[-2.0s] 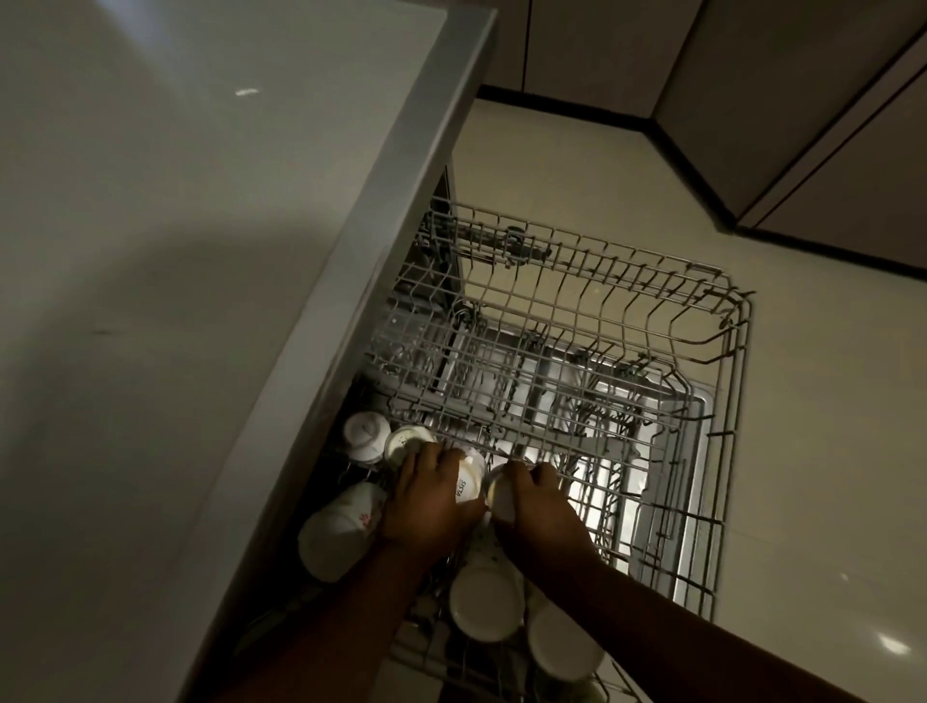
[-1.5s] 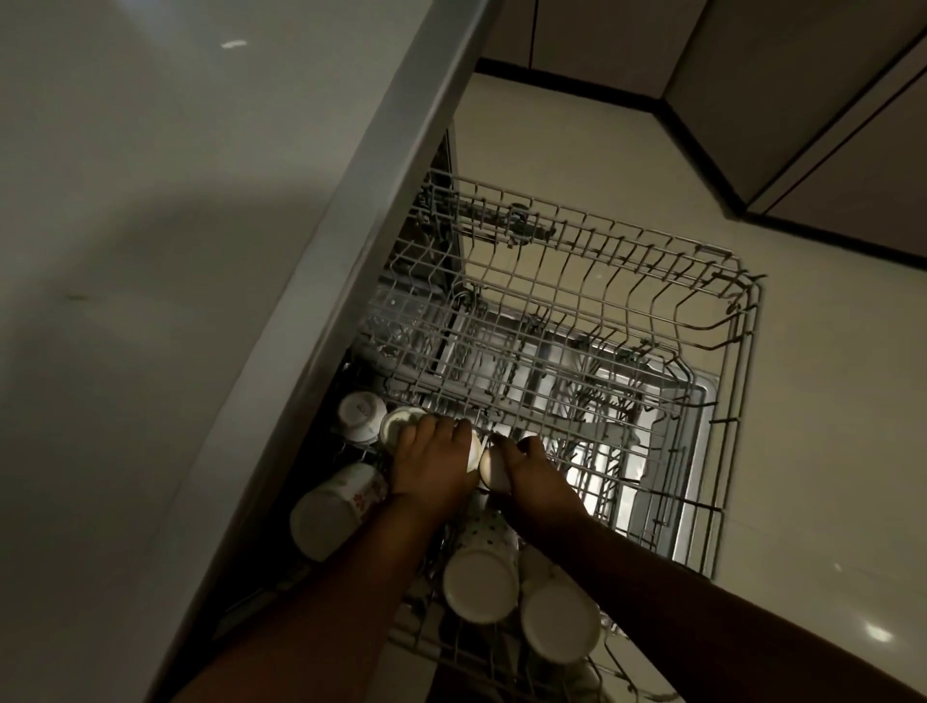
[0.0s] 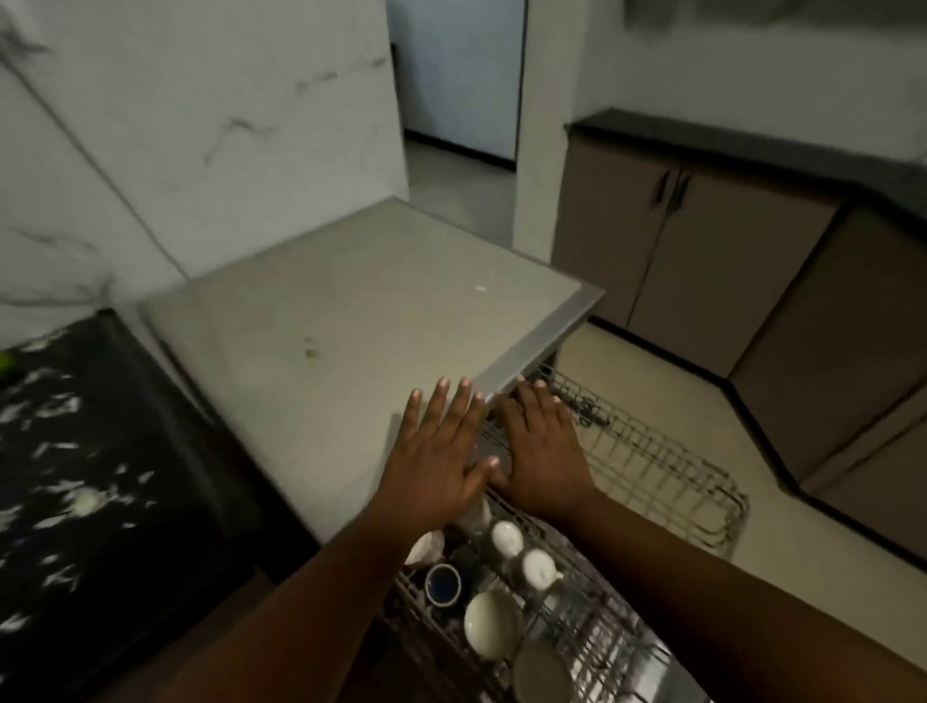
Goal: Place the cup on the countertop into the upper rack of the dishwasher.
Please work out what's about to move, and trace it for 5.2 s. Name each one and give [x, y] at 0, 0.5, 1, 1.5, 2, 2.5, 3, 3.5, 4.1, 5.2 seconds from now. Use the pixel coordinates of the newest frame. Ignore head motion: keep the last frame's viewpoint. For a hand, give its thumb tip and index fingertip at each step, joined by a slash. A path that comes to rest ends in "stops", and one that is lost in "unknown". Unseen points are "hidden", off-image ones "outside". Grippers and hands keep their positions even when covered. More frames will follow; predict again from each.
white teacup with blue flowers: hidden outside outside outside outside [224, 489] [569, 580] [590, 589] [577, 601] [578, 596]
white cup with colourful pattern: hidden outside outside outside outside [434, 475] [674, 639] [620, 619] [603, 621] hidden
left hand: [490, 457]/[473, 398] [29, 577]/outside outside outside outside [222, 518]/[188, 466] [583, 585]/[561, 551] [605, 605]/[598, 561] [590, 607]/[584, 567] [581, 608]/[589, 569]
right hand: [481, 460]/[501, 403] [20, 594]/[73, 482] outside outside outside [416, 477]/[423, 455] [659, 626]/[690, 629] [606, 629]/[634, 595] [584, 615]/[620, 608] [598, 638]/[609, 608]

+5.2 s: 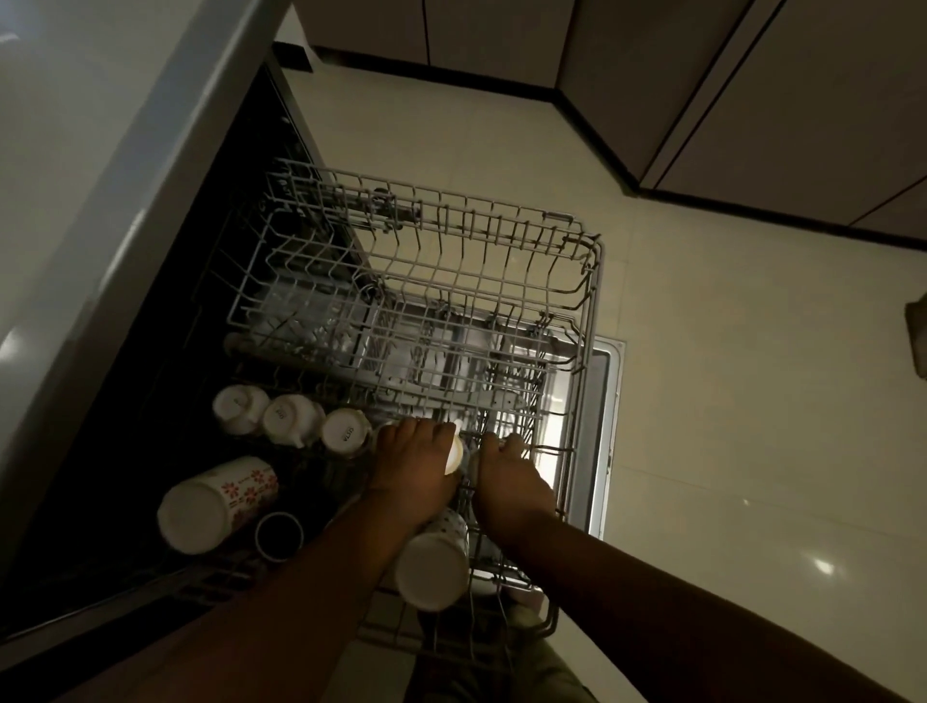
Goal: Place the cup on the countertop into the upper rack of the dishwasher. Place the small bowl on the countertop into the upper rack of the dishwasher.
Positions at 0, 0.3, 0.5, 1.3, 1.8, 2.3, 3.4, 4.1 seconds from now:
white teacup with blue flowers: [452, 454] [449, 451] [451, 453] [427, 454] stops
left hand: [459, 465]/[456, 415] [456, 469]/[457, 418] [460, 473]/[457, 414] [398, 488]/[341, 426] outside unknown
right hand: [487, 485]/[490, 444] [478, 476]/[478, 433] [473, 492]/[477, 428] [422, 499]/[433, 394] outside/[197, 620] unknown

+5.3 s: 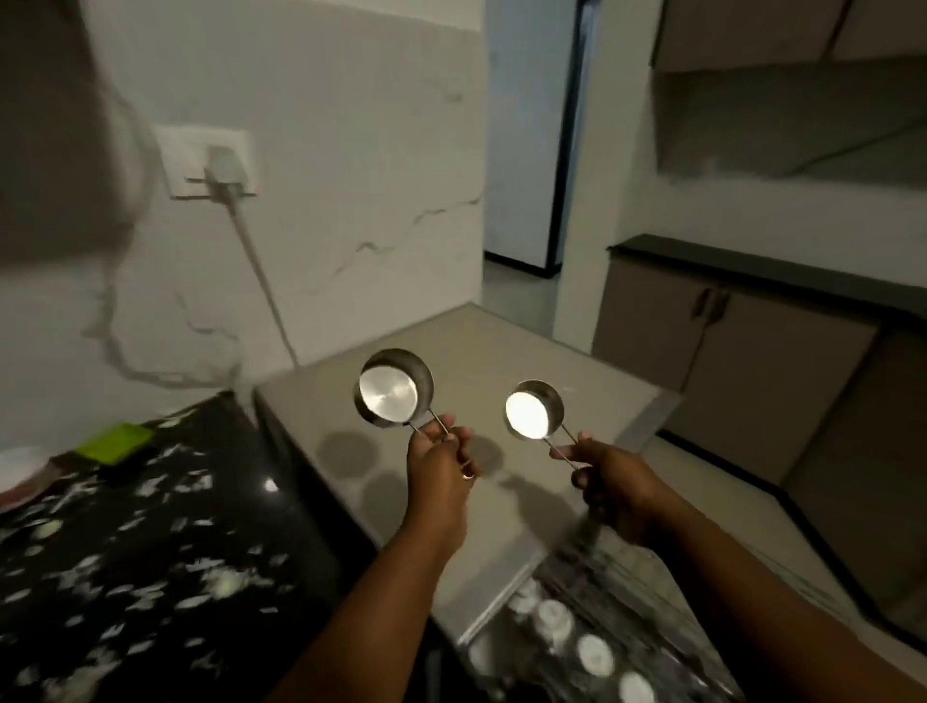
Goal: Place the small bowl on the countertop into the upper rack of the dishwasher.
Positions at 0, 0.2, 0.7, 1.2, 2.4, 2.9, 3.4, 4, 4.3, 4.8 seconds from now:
larger steel measuring cup: [394, 387] [613, 427] [637, 556] [597, 567] [570, 579] [583, 574] [597, 568] hidden hidden hidden
smaller steel measuring cup: [533, 410] [702, 461] [741, 588] [659, 624] [651, 629] [653, 635] stops
left hand: [452, 447]/[453, 423] [619, 468]/[646, 472] [654, 579]/[675, 588] [640, 594]/[639, 597] [598, 565]/[600, 590] unknown
right hand: [576, 440]/[552, 459] [755, 501]/[721, 523] [779, 639]/[767, 645] [692, 658]/[697, 664] [691, 684]/[693, 687] unknown

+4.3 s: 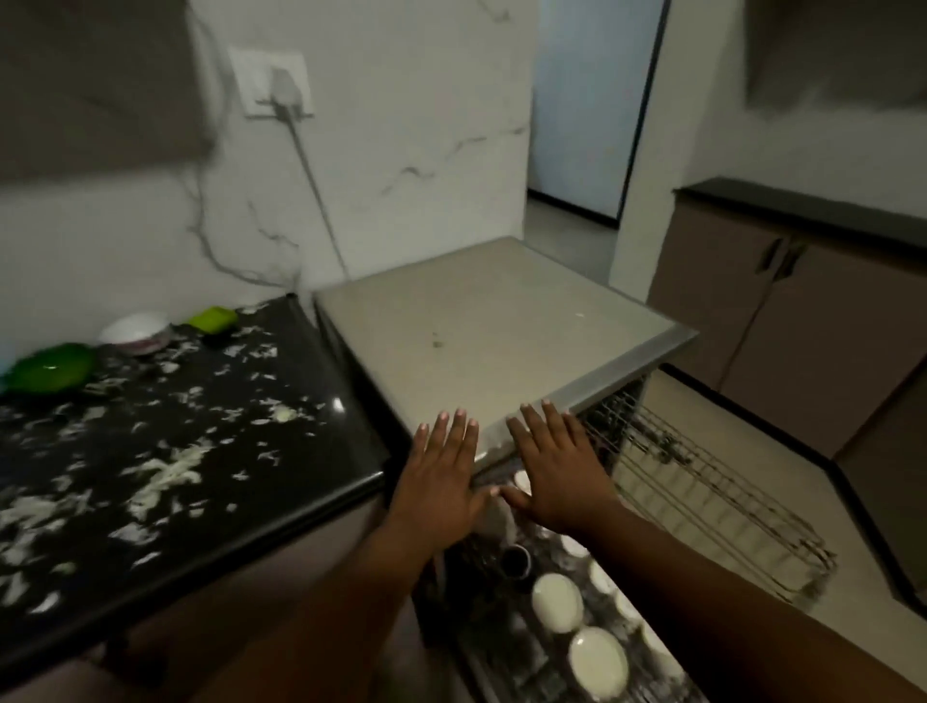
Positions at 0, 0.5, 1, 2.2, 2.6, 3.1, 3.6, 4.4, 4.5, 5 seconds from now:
white floral bowl: [136, 333] [136, 333] [136, 333] [125, 310] [109, 323] [390, 346] [601, 472] [582, 446] [581, 445] [636, 455]
small lime square bowl: [213, 320] [213, 320] [213, 320] [205, 301] [201, 289] [519, 369] [674, 501] [573, 449] [574, 448] [587, 444]
left hand: [493, 488]/[465, 435] [61, 537]/[19, 463] [31, 451]/outside [165, 306]/[77, 313] [106, 307]/[97, 319] [372, 313]/[401, 327] [633, 474]/[583, 450] [607, 455]/[564, 434] [608, 456]/[565, 433] [649, 481]/[631, 434]
right hand: [496, 477]/[525, 436] [89, 537]/[157, 463] [43, 449]/[69, 382] [166, 308]/[217, 272] [173, 285]/[180, 290] [521, 340]/[517, 357] [656, 494]/[686, 503] [573, 448]/[588, 431] [574, 445]/[590, 428] [671, 501]/[697, 483]

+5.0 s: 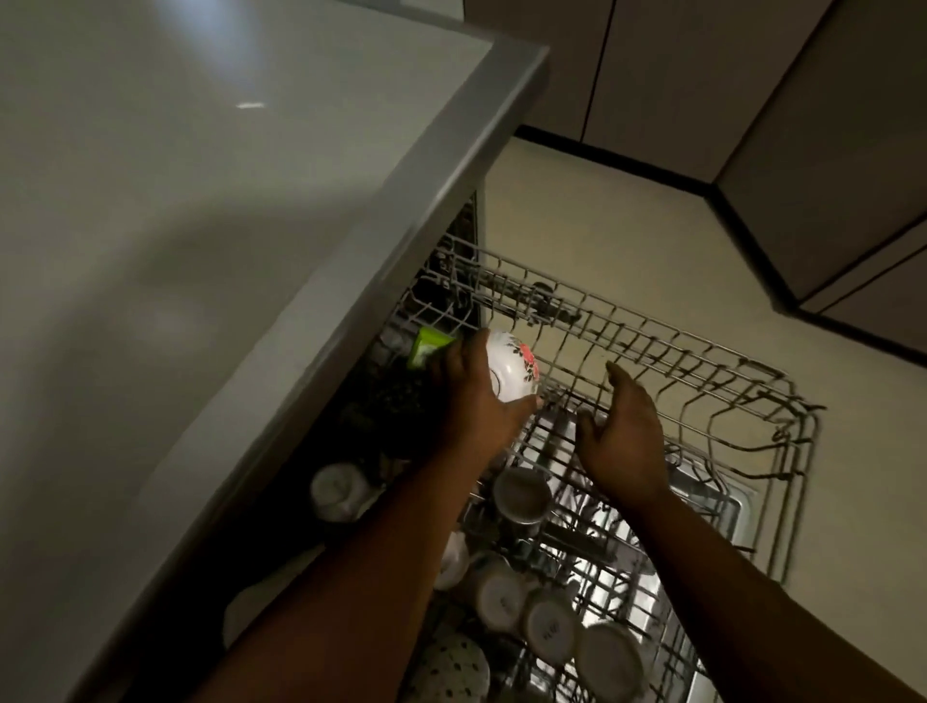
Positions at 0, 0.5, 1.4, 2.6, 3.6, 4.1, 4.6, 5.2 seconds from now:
white floral bowl: [507, 367] [512, 381] [504, 388] stops
round green bowl: outside outside outside outside hidden hidden hidden [731, 554]
left hand: [539, 400]/[488, 326] [545, 414]/[489, 336] outside unknown
right hand: [579, 412]/[610, 364] [576, 461]/[607, 402] outside/[235, 692] unknown

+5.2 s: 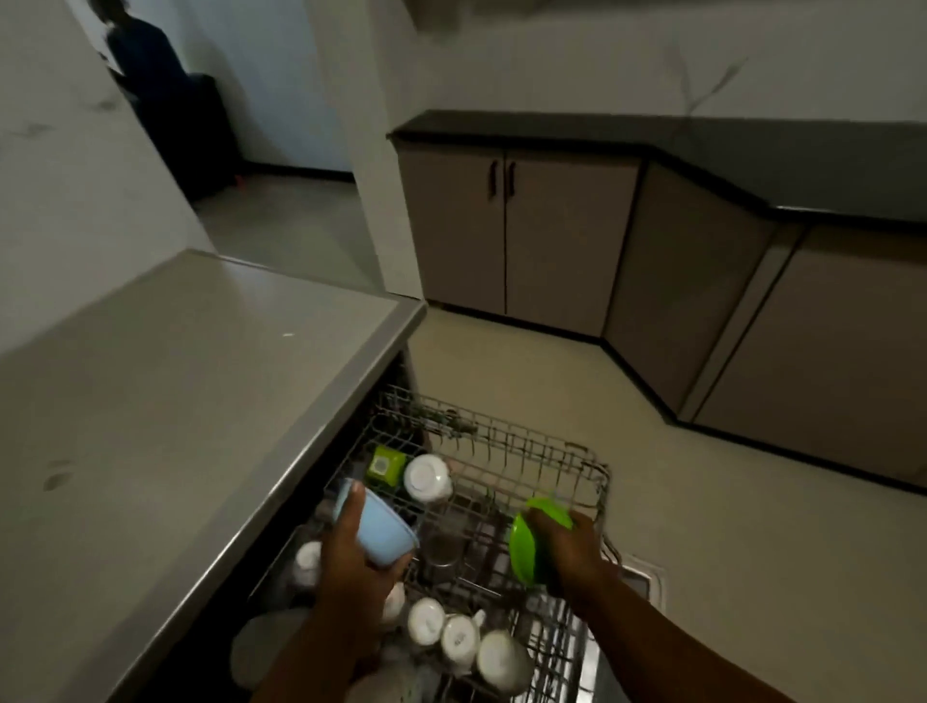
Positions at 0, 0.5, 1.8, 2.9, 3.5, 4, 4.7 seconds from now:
light blue bowl: [377, 525] [396, 501] [546, 517] [537, 524] stops
round green bowl: [537, 541] [467, 484] [474, 500] stops
left hand: [362, 488]/[365, 494] [418, 491]/[379, 481] [555, 552]/[540, 496] outside outside outside outside
right hand: [512, 506]/[546, 514] [446, 500]/[471, 464] [567, 567]/[580, 523] [492, 689]/[478, 607] outside/[600, 685] [713, 648]/[676, 581] [593, 512]/[592, 550]

